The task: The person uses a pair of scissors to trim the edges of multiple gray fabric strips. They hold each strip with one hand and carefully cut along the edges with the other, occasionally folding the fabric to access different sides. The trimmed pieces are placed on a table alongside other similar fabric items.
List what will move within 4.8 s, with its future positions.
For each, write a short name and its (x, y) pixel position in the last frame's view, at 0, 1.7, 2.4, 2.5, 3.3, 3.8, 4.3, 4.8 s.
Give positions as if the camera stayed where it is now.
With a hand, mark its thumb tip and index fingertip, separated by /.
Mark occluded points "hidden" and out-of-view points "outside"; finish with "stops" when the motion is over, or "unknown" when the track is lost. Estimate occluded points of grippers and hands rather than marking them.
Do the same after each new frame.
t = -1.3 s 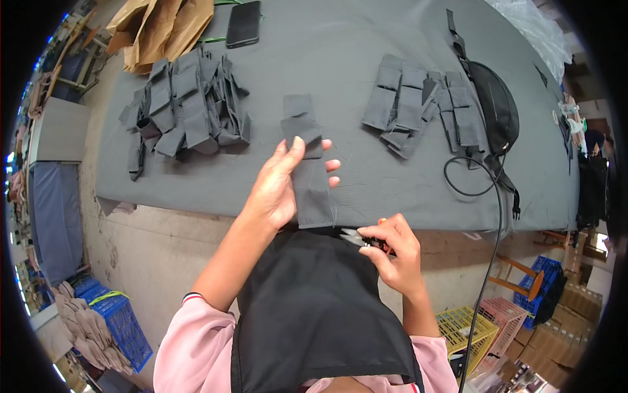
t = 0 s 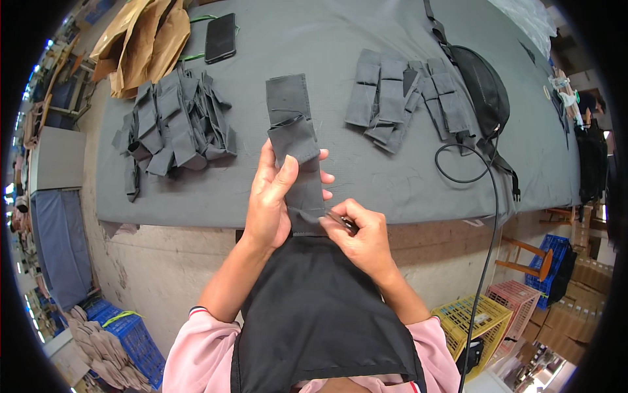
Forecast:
small thread snips with orange cord: (342, 221) (328, 235) (307, 253) (315, 251) (335, 247) (330, 269) (346, 258) (352, 254)
gray fabric strip with loops: (297, 157) (303, 181) (297, 181) (295, 183) (295, 176) (300, 178) (324, 182) (326, 183)
left hand: (292, 155)/(296, 134) (305, 177)/(300, 152) (296, 175)/(298, 150) (291, 171)/(295, 150) (284, 171)/(297, 155) (287, 145)/(300, 141) (313, 210)/(324, 204) (302, 218)/(319, 208)
right hand: (329, 224)/(335, 219) (341, 244)/(337, 229) (330, 252)/(315, 243) (330, 252)/(321, 240) (330, 252)/(326, 229) (329, 255)/(313, 240) (330, 243)/(324, 226) (331, 241)/(330, 224)

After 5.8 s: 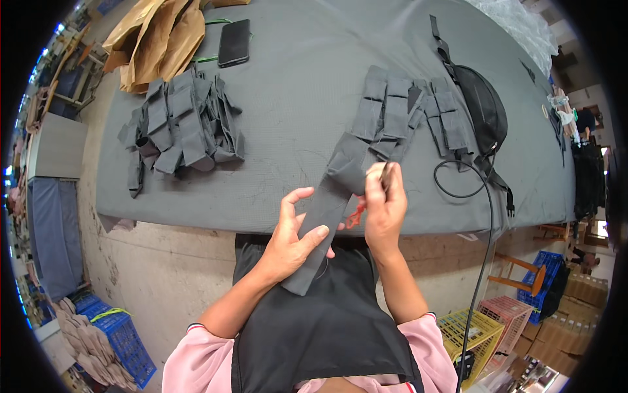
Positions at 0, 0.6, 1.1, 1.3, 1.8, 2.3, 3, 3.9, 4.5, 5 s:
small thread snips with orange cord: (386, 177) (355, 191) (354, 227) (352, 227) (359, 230) (354, 230) (363, 270) (363, 196) (355, 204) (352, 199)
gray fabric strip with loops: (326, 211) (318, 233) (312, 232) (310, 236) (313, 237) (316, 238) (303, 221) (315, 200) (319, 203) (324, 205)
left hand: (329, 228)/(314, 190) (334, 251)/(318, 217) (328, 248)/(321, 211) (326, 250)/(321, 213) (329, 254)/(320, 221) (331, 256)/(301, 233) (298, 172)/(305, 190) (307, 195)/(307, 198) (311, 198)/(311, 201) (317, 203)/(309, 206)
right hand: (367, 177)/(366, 176) (341, 192)/(342, 185) (352, 235)/(355, 217) (349, 233)/(352, 216) (355, 236)/(359, 221) (349, 235)/(354, 222) (336, 266)/(342, 248) (349, 200)/(359, 183) (352, 207)/(357, 194) (344, 202)/(348, 186)

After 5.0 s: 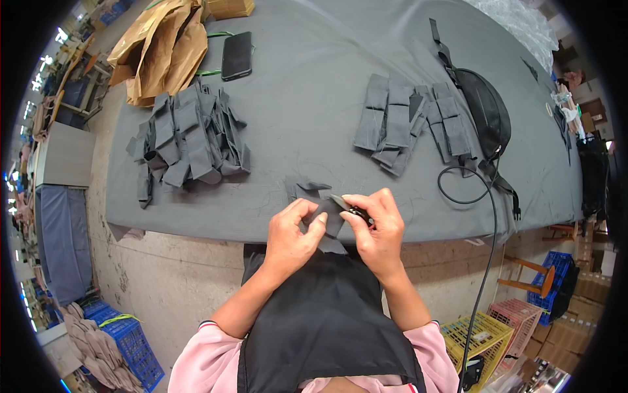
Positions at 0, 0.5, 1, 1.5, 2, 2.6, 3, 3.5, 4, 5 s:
small thread snips with orange cord: (354, 210) (346, 187) (351, 238) (340, 233) (340, 235) (348, 237) (355, 233) (337, 238) (353, 246) (373, 244)
gray fabric strip with loops: (328, 216) (331, 220) (313, 213) (316, 217) (317, 217) (321, 223) (322, 223) (326, 223) (331, 227) (320, 220)
left hand: (320, 214)/(313, 217) (323, 203)/(310, 223) (305, 196)/(308, 203) (309, 197)/(308, 208) (310, 199)/(305, 210) (318, 204)/(309, 211) (318, 203)/(312, 211) (322, 202)/(320, 209) (324, 206)/(327, 209) (298, 193)/(309, 199)
right hand: (347, 213)/(350, 198) (336, 191)/(343, 197) (342, 243)/(348, 229) (344, 240)/(346, 226) (345, 241)/(347, 229) (348, 243)/(349, 231) (352, 241)/(353, 227) (342, 245)/(343, 230) (351, 250)/(356, 238) (359, 253)/(376, 232)

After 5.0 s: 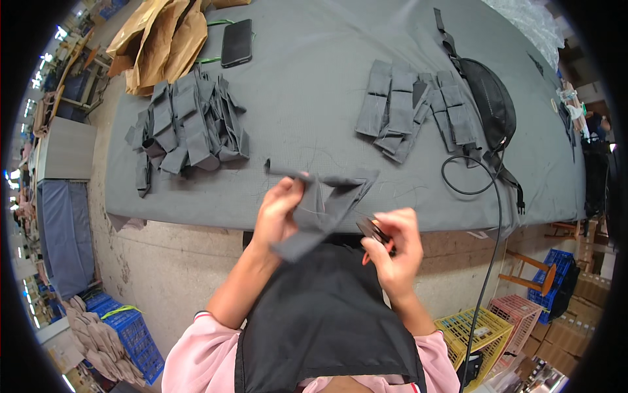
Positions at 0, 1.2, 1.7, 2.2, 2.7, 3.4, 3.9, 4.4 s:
small thread snips with orange cord: (374, 232) (419, 99) (375, 186) (363, 174) (371, 182) (364, 179) (360, 202) (337, 206)
gray fabric strip with loops: (319, 206) (402, 106) (405, 110) stops
gray fabric strip with loops: (190, 123) hidden (326, 148) (336, 175) (339, 185) (330, 199) (323, 221) (314, 230)
left hand: (297, 178)/(308, 185) (216, 107)/(220, 104) (349, 163)/(322, 132) (338, 198)/(313, 145) (352, 215)/(336, 156) (318, 184)/(325, 188) (311, 171)/(316, 196) (315, 177)/(315, 201)
right hand: (359, 241)/(377, 219) (403, 110)/(412, 102) (351, 185)/(352, 178) (336, 187)/(349, 173) (345, 190)/(350, 176) (355, 200)/(347, 183) (358, 212)/(358, 179) (348, 217)/(344, 193)

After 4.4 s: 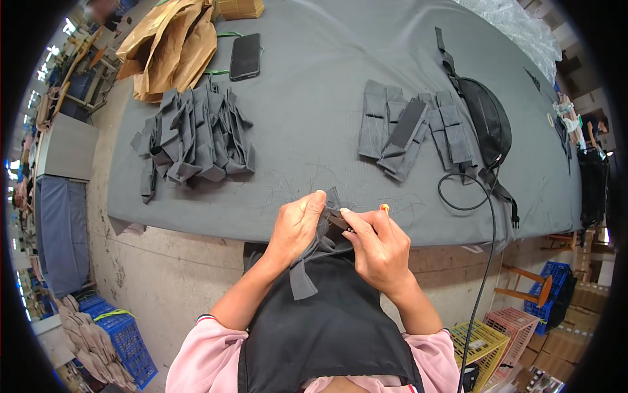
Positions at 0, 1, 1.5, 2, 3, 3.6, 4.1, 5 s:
small thread snips with orange cord: (341, 221) (341, 229) (345, 246) (330, 242) (331, 247) (335, 240) (338, 237) (335, 242)
left hand: (320, 193)/(319, 216) (325, 199)/(309, 221) (322, 194)/(318, 225) (323, 196)/(318, 229) (325, 201)/(322, 233) (323, 203)/(318, 231) (322, 203)/(311, 226) (315, 207)/(319, 226)
right hand: (351, 232)/(348, 209) (349, 240)/(351, 221) (353, 252)/(350, 237) (344, 248)/(340, 237) (346, 252)/(340, 241) (349, 249)/(346, 238) stops

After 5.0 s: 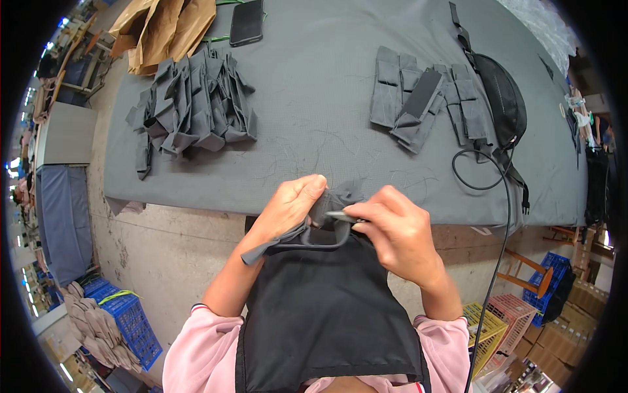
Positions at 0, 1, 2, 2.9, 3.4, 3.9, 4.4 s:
small thread snips with orange cord: (345, 217) (352, 219) (380, 197) (357, 183) (335, 206) (338, 209) (350, 186)
gray fabric strip with loops: (318, 224) (325, 167) (339, 161) (324, 137) (308, 129) (309, 135) (300, 131)
left hand: (322, 177)/(327, 198) (322, 207)/(306, 164) (338, 183)/(341, 168) (322, 145)/(335, 141) (299, 139)/(314, 134) (296, 140)/(321, 131) (282, 135)/(313, 130)
right hand: (363, 227)/(355, 208) (354, 227)/(358, 206) (367, 188)/(364, 180) (335, 179)/(340, 164) (318, 204)/(319, 189) (320, 202)/(323, 197) (337, 192)/(345, 171)

